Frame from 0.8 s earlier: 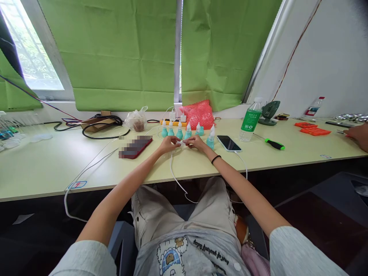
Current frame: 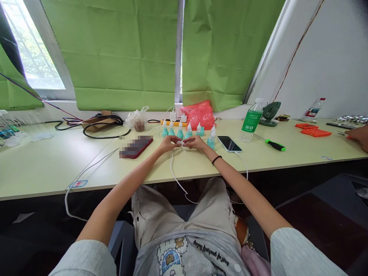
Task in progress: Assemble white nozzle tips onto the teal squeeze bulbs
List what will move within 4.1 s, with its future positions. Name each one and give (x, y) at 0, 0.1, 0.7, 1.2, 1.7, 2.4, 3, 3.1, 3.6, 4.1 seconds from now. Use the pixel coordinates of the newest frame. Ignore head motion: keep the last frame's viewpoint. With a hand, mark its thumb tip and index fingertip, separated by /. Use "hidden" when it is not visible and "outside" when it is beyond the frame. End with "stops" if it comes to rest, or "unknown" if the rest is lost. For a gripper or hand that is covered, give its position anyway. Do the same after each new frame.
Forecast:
clear nozzle collar: (182, 143) (182, 143) (182, 144) (182, 144) (182, 144) (182, 143) (173, 139) hidden hidden hidden
left hand: (182, 145)/(182, 142) (182, 145)/(182, 141) (181, 146)/(183, 142) (182, 146)/(183, 142) (183, 144)/(182, 140) (184, 141)/(183, 140) (176, 134)/(175, 134) (175, 133)/(177, 134) (176, 134)/(175, 135) (177, 132)/(178, 132)
right hand: (184, 146)/(183, 142) (184, 146)/(182, 143) (183, 147)/(183, 143) (183, 145)/(183, 144) (184, 143)/(183, 145) (184, 145)/(181, 143) (180, 146)/(180, 138) (181, 145)/(181, 139) (184, 141)/(183, 138) (202, 118)/(202, 115)

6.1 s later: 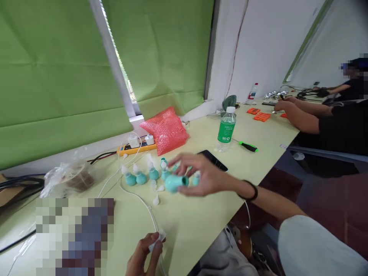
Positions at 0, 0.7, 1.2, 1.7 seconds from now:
teal squeeze bulb: (175, 183) (171, 220) (167, 212) (165, 223)
clear nozzle collar: (152, 235) (142, 226) (152, 210) (152, 214)
right hand: (180, 195)/(180, 182) (168, 221)/(163, 211) (163, 204)/(161, 195) (161, 211)/(159, 202)

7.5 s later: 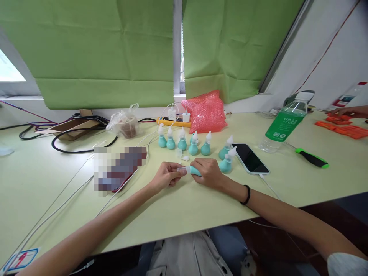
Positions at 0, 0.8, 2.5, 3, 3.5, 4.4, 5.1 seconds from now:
teal squeeze bulb: (195, 171) (195, 171) hidden outside outside (249, 245) (200, 168)
clear nozzle collar: (183, 170) (184, 172) hidden hidden hidden (234, 234) (192, 164)
white charging cable: (106, 207) (106, 207) outside (160, 273) (100, 271) (148, 219) (148, 219)
left hand: (187, 171)/(187, 174) (189, 175)/(191, 168) outside outside outside (183, 187)/(184, 177) (186, 167)/(183, 162)
right hand: (193, 169)/(192, 168) (190, 175)/(190, 175) outside outside/(208, 274) unknown

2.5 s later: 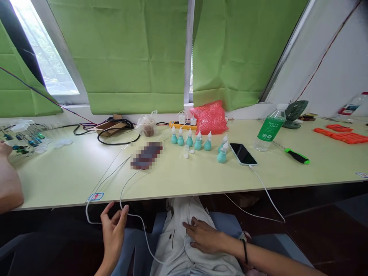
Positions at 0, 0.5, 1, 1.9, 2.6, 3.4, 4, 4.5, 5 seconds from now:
teal squeeze bulb: hidden (219, 238) (222, 222) (227, 191) (202, 156) (200, 157) (199, 159) (201, 163) (205, 162)
clear nozzle collar: hidden hidden hidden (218, 187) (196, 153) (194, 153) stops
white nozzle tip: (186, 156) (186, 156) (186, 156) hidden hidden (189, 148) (191, 151) stops
white charging cable: (122, 210) (174, 212) (141, 203) (165, 187) stops
left hand: (129, 209)/(117, 203) (179, 215)/(175, 225) (146, 201)/(147, 203) (189, 161)/(190, 158) (192, 155)/(190, 153) (191, 148)/(192, 148) (190, 149)/(189, 153) (191, 149)/(192, 152) (193, 149)/(191, 154)
right hand: (192, 250)/(184, 236) (214, 241)/(204, 223) unknown

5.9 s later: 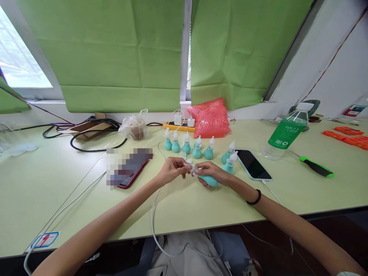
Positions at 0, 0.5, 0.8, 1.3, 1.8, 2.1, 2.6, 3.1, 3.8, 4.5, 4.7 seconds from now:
teal squeeze bulb: (209, 180) (200, 163) (201, 163) (215, 164) stops
clear nozzle collar: (195, 171) (203, 157) (205, 155) hidden hidden hidden hidden hidden (221, 159) stops
white nozzle tip: (190, 168) (205, 153) (207, 152) hidden hidden hidden hidden hidden hidden hidden hidden
clear nozzle collar: (183, 156) (183, 156) (183, 156) (183, 156) (183, 156) (183, 156) (181, 158) (178, 160) (186, 166) (189, 165) (189, 164)
left hand: (194, 169)/(193, 171) (180, 165)/(182, 158) (176, 167)/(178, 169) (173, 162)/(179, 159) (173, 163)/(179, 160) (173, 164)/(180, 161) (173, 163)/(179, 159) (173, 161)/(177, 158) (185, 167)/(188, 163) (188, 168)/(188, 161) (188, 165)/(188, 158)
right hand: (194, 172)/(193, 176) (202, 159)/(203, 150) (204, 157)/(203, 146) (185, 173)/(176, 172) (196, 162)/(192, 162) (195, 162)/(192, 164) (185, 162)/(178, 156) (185, 163)/(181, 160) (186, 171)/(186, 167) (187, 170)/(186, 164) (187, 169)/(187, 163)

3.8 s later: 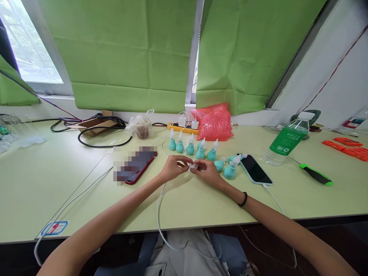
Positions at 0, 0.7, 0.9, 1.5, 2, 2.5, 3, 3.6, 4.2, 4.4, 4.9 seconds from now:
clear nozzle collar: (190, 166) (193, 165) (193, 164) (193, 164) (193, 166) (189, 170) (190, 167) (190, 170) (187, 164) (186, 162) (181, 158)
white nozzle tip: (194, 166) (195, 165) (195, 164) (195, 164) (194, 166) (192, 168) (194, 165) (193, 169) (191, 164) (190, 163) (185, 157)
left hand: (190, 166)/(192, 163) (193, 167)/(193, 160) (193, 164)/(193, 158) (192, 163)/(193, 157) (192, 163)/(191, 166) (194, 164)/(191, 165) (193, 161)/(192, 166) (193, 167)/(190, 168) (190, 162)/(186, 163) (189, 163)/(186, 159) (182, 151)/(183, 149)
right hand: (191, 170)/(191, 167) (191, 169)/(191, 164) (192, 168)/(191, 163) (192, 168)/(191, 164) (191, 170)/(190, 165) (190, 171)/(189, 168) (191, 169)/(189, 163) (190, 172)/(188, 165) (198, 161)/(197, 148) (208, 129)/(205, 126) (205, 146)/(199, 143)

